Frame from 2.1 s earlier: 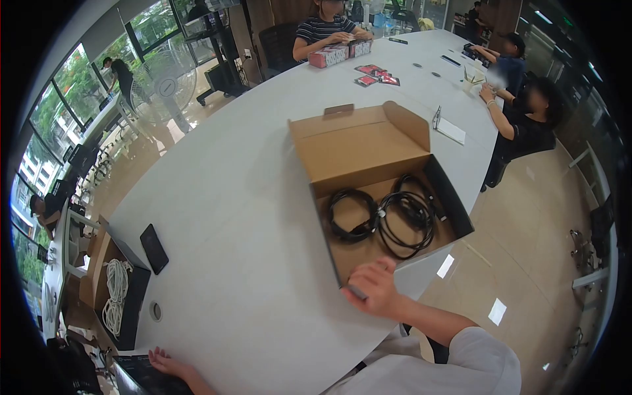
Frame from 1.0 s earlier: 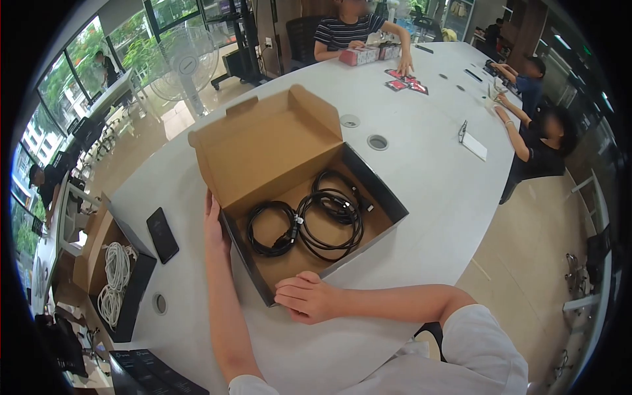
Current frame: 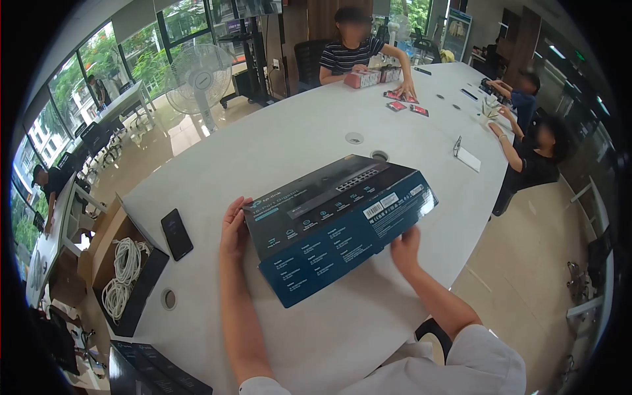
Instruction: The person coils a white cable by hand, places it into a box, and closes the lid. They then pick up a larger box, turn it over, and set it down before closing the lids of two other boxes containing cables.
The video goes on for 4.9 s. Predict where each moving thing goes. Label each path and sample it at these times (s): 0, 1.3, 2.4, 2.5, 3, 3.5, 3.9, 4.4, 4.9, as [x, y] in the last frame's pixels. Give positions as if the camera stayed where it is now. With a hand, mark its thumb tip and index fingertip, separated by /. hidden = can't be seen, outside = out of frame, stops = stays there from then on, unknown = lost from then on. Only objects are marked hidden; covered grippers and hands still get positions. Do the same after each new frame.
left hand: [242, 211]/[243, 197] [246, 212]/[245, 197] [242, 212]/[242, 197] [248, 222]/[242, 206] [276, 241]/[253, 219] [260, 268]/[253, 253] [287, 279]/[271, 262] [307, 293]/[273, 267] [305, 290]/[274, 266]
right hand: [387, 228]/[388, 220] [407, 180]/[400, 160] [426, 196]/[413, 190] [421, 208]/[401, 195] [400, 216]/[400, 195] [396, 228]/[403, 194] [405, 219]/[396, 211] [405, 216]/[396, 214] [408, 221]/[398, 217]

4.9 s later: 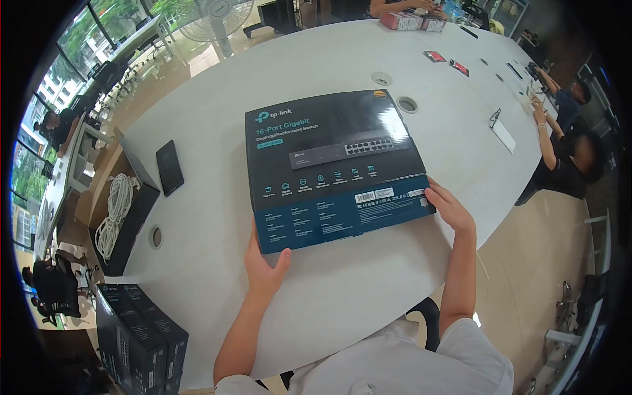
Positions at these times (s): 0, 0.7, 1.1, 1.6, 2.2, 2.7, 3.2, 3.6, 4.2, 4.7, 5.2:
TP-Link box with black cables: [334, 166] [330, 162] [334, 158] [335, 193] [338, 205] [336, 208] [344, 250] [331, 215] [316, 165] [314, 127] [315, 124]
left hand: [288, 249]/[259, 215] [288, 241]/[256, 212] [275, 238]/[251, 213] [161, 227]/[192, 208] [169, 249]/[202, 204] [196, 267]/[206, 200] [278, 359]/[240, 279] [281, 328]/[224, 285] [253, 293]/[217, 270] [242, 297]/[239, 286] [219, 291]/[223, 286]
right hand: [426, 190]/[415, 181] [422, 188]/[416, 178] [426, 186]/[420, 181] [507, 187]/[490, 168] [386, 245]/[394, 224] [387, 284]/[392, 280] [391, 317]/[397, 330] [388, 290]/[401, 272] [355, 240]/[347, 208] [257, 200]/[231, 165] [140, 238]/[124, 226]

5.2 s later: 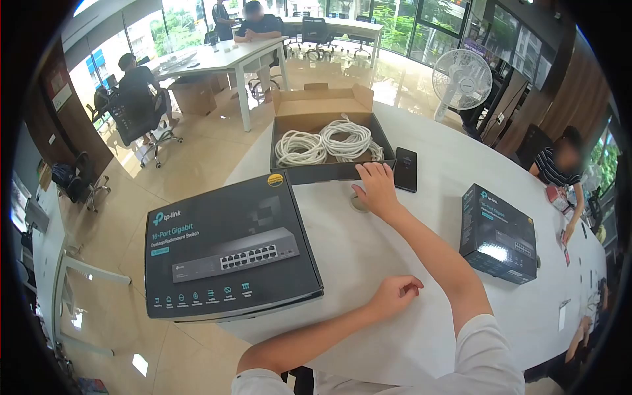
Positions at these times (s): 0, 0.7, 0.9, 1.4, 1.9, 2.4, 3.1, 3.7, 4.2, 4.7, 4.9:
TP-Link box with white cables: [329, 144] [348, 152] [358, 165] [375, 212] [403, 266] [408, 285] [410, 289] [416, 294] [415, 294] [425, 306] [422, 315]
left hand: [412, 289]/[418, 288] [410, 288]/[416, 289] [411, 289]/[417, 290] [419, 335]/[417, 334] [408, 314]/[416, 310] [360, 250]/[317, 227] [347, 247]/[330, 219] [356, 305]/[350, 271] [334, 304]/[339, 291] [356, 356]/[353, 318] [373, 369]/[357, 335]
right hand: [357, 189]/[359, 167] [383, 176]/[390, 171] [397, 194]/[403, 190] [422, 262]/[426, 253] [447, 320]/[452, 319] [463, 325]/[462, 329] [486, 328]/[481, 325] [503, 258]/[513, 235] [488, 270]/[491, 255] [493, 306]/[494, 289] [523, 309]/[519, 289]

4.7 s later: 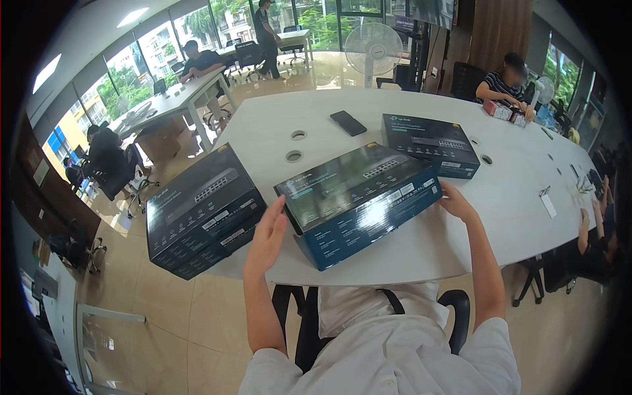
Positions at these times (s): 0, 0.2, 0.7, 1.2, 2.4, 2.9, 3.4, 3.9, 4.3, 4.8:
TP-Link box with white cables: [359, 201] [361, 207] [359, 215] [363, 215] [371, 214] [403, 230] [390, 223] [386, 220] [395, 223] [408, 254]
left hand: [285, 216]/[283, 200] [316, 242]/[297, 220] [316, 249]/[298, 225] [324, 279]/[304, 252] [317, 268]/[296, 244] [258, 279]/[263, 242] [318, 247]/[276, 221] [320, 250]/[278, 223] [321, 256]/[278, 233] [313, 286]/[305, 248]
right hand: [437, 193]/[431, 180] [452, 171]/[442, 161] [417, 219]/[424, 196] [429, 223]/[430, 220] [433, 219]/[434, 207] [502, 213]/[491, 206] [431, 194]/[430, 174] [417, 219]/[415, 209] [415, 249]/[413, 232] [477, 279]/[491, 255]

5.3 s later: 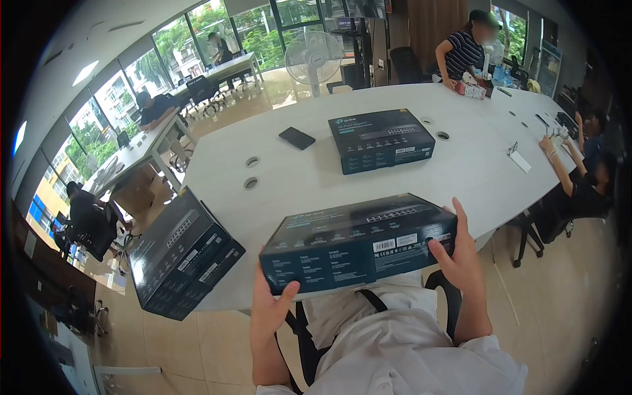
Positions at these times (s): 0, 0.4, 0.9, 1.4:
TP-Link box with white cables: [359, 243] [373, 237] [383, 131] [385, 118]
left hand: [297, 281]/[265, 248] [310, 280]/[274, 246] [335, 182]/[300, 151] [355, 147]/[335, 125]
right hand: [433, 243]/[454, 202] [438, 242]/[450, 213] [443, 156]/[454, 130] [430, 137]/[436, 118]

